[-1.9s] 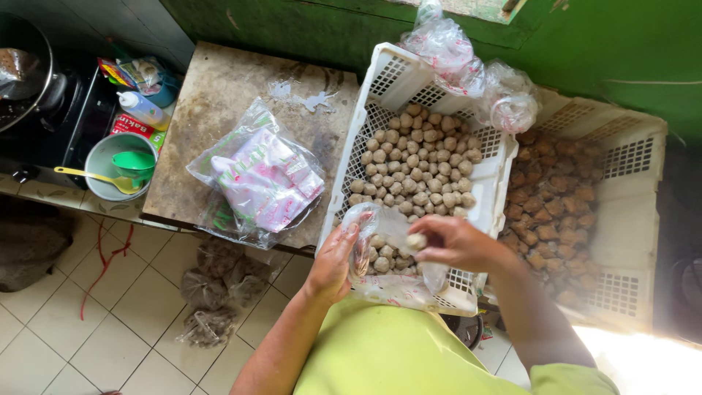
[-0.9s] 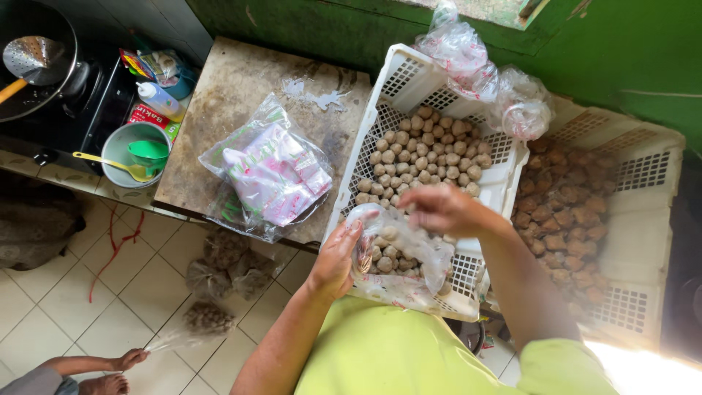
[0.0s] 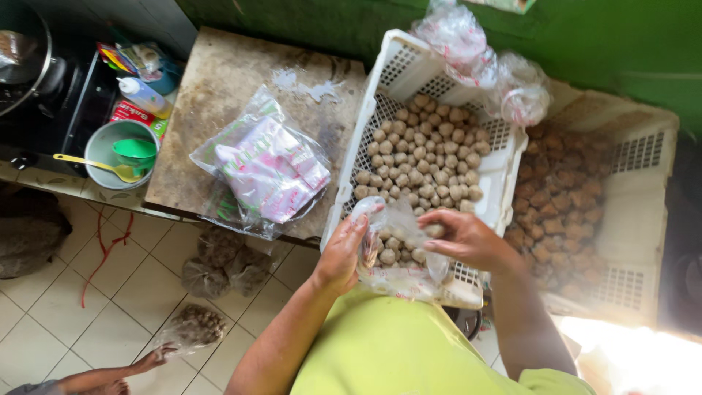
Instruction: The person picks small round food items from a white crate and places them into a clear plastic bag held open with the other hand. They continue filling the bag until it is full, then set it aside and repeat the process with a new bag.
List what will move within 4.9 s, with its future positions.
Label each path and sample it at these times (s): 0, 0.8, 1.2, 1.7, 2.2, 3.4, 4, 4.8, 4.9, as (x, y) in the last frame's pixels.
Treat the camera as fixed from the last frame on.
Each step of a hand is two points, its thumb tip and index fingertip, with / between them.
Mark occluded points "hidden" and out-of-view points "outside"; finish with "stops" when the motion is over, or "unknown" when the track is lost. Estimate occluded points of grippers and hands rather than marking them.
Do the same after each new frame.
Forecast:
clear plastic bag of meatballs: (399, 252) (419, 256) (406, 254) (409, 243) (389, 242) (395, 224) (406, 233) (423, 239) (419, 241)
left hand: (364, 219)/(381, 209) (385, 252)/(385, 213) (381, 245)/(385, 226) (360, 222)/(368, 227) (356, 226)/(364, 228) (378, 203)/(387, 200) (380, 207)/(388, 201) (370, 215)/(385, 213) (368, 215)/(383, 213)
right hand: (427, 244)/(419, 224) (498, 269)/(491, 250) (451, 272)/(457, 261) (446, 190)/(444, 181) (387, 257)/(380, 240) (387, 244)/(385, 234) (417, 240)/(408, 218) (477, 157)/(475, 154) (469, 156)/(468, 155)

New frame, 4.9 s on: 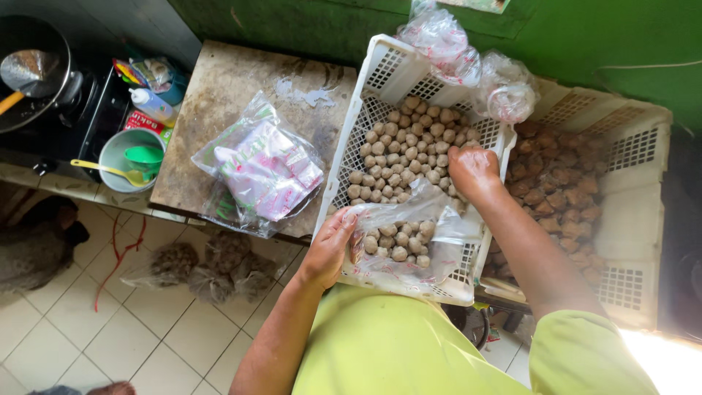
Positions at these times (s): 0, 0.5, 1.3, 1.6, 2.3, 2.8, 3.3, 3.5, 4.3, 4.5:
clear plastic bag of meatballs: (404, 241) (396, 250) (387, 247) (393, 247) (388, 247) (405, 243) (402, 242) (386, 246) (401, 240) (396, 241)
left hand: (353, 216)/(369, 214) (366, 233)/(376, 237) (362, 224)/(373, 224) (367, 228)/(376, 233) (356, 222)/(374, 217) (368, 233)/(375, 245) (359, 222)/(376, 218) (356, 219)/(374, 211) (358, 220)/(377, 218) (357, 219)/(376, 212)
right hand: (457, 161)/(457, 161) (432, 187)/(430, 174) (404, 253)/(395, 240) (414, 194)/(410, 195) (405, 236)/(397, 227) (410, 165)/(403, 148) (420, 169)/(419, 161) (405, 241)/(392, 225) (409, 169)/(409, 157) (421, 194)/(419, 182)

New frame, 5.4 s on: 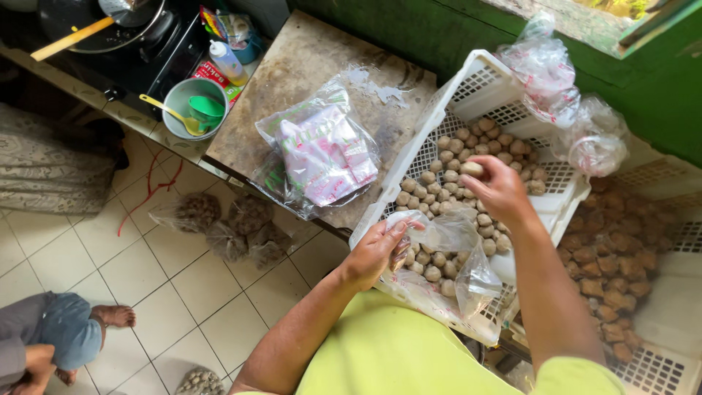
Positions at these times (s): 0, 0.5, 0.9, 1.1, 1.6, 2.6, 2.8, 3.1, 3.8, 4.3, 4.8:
clear plastic bag of meatballs: (441, 263) (432, 257) (440, 256) (440, 253) (451, 258) (431, 259) (432, 258) (425, 268) (432, 262) stops
small round meatball: hidden hidden hidden hidden hidden hidden (455, 163) (428, 246) hidden hidden hidden
left hand: (404, 226)/(422, 230) (414, 220)/(432, 220) (420, 216)/(436, 219) (420, 215)/(437, 218) (419, 219)/(436, 216) (400, 226)/(417, 225) (400, 225)/(416, 218) (397, 228)/(411, 215) (399, 228)/(415, 221) (398, 228)/(415, 217) (408, 242)/(425, 247)
right hand: (461, 179)/(466, 162) (451, 229)/(446, 217) (432, 188)/(420, 165) (439, 186)/(429, 167) (465, 165)/(469, 151) (439, 169)/(451, 166) (449, 164)/(459, 157) (435, 259)/(434, 243) (451, 158)/(456, 149) (457, 162)/(465, 152) (451, 160)/(454, 132)

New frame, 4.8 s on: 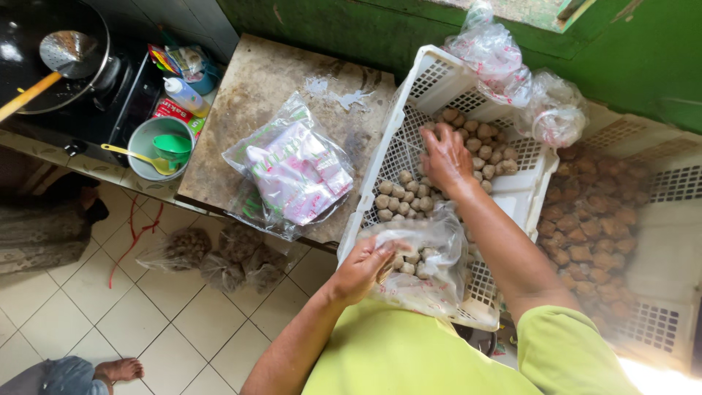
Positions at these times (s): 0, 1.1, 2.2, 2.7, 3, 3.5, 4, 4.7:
small round meatball: hidden hidden hidden (455, 211) (420, 272) hidden hidden hidden
left hand: (393, 245)/(410, 246) (405, 283)/(410, 290) (412, 278)/(414, 283) (410, 277)/(418, 283) (389, 243)/(405, 230) (411, 285)/(413, 285) (389, 246)/(402, 230) (411, 296)/(416, 292)
right hand: (421, 155)/(419, 128) (418, 183)/(417, 169) (393, 192)/(378, 185) (471, 219)/(458, 199) (428, 284)/(417, 266) (393, 184)/(385, 180) (436, 271)/(425, 255) (387, 188)/(375, 179)

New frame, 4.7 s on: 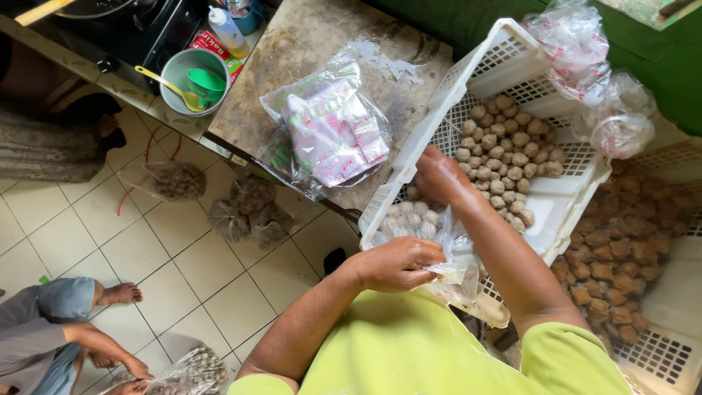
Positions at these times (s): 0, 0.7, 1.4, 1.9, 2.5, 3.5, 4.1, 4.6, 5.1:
clear plastic bag of meatballs: (437, 252) (437, 250) (461, 260) (467, 249) (459, 256) (462, 257) (473, 263) stops
left hand: (433, 278)/(438, 275) (431, 245)/(444, 242) (423, 263)/(427, 251) (440, 240)/(460, 215) (455, 235)/(462, 237) (445, 255)/(444, 249) (452, 255)/(445, 258) (448, 245)/(443, 250) (451, 254)/(438, 258)
right hand: (421, 167)/(410, 155) (449, 258)/(445, 242) (508, 305)/(500, 281) (490, 279)/(506, 260) (499, 291)/(507, 283) (474, 193)/(467, 177) (481, 195)/(477, 183) (487, 213)/(486, 192) (461, 184)/(450, 171)

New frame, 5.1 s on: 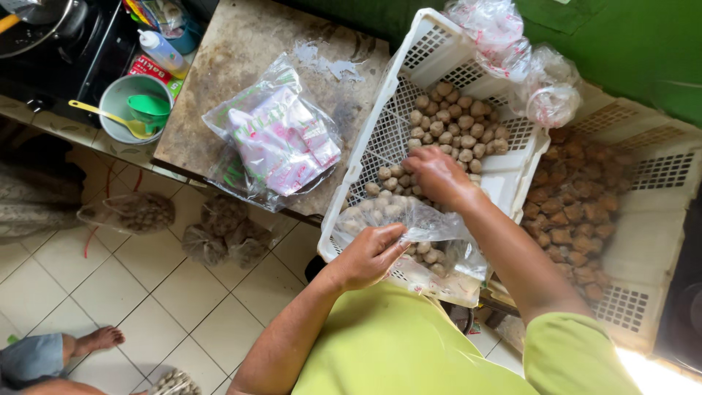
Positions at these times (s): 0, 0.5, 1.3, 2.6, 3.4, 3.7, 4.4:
clear plastic bag of meatballs: (428, 247) (426, 245) (419, 244) (421, 248) (419, 241) (409, 245) (404, 244)
small round meatball: hidden hidden hidden hidden (404, 161) (424, 257) hidden
left hand: (409, 242)/(398, 249) (405, 228)/(404, 233) (408, 238)/(405, 245) (405, 230)/(412, 213) (408, 244)/(408, 248) (403, 228)/(413, 216) (417, 258)/(413, 258)
right hand: (416, 173)/(403, 162) (432, 185)/(431, 174) (394, 159)/(395, 147) (437, 246)/(431, 239) (400, 170)/(404, 160) (429, 260)/(422, 248) (369, 191)/(366, 184)

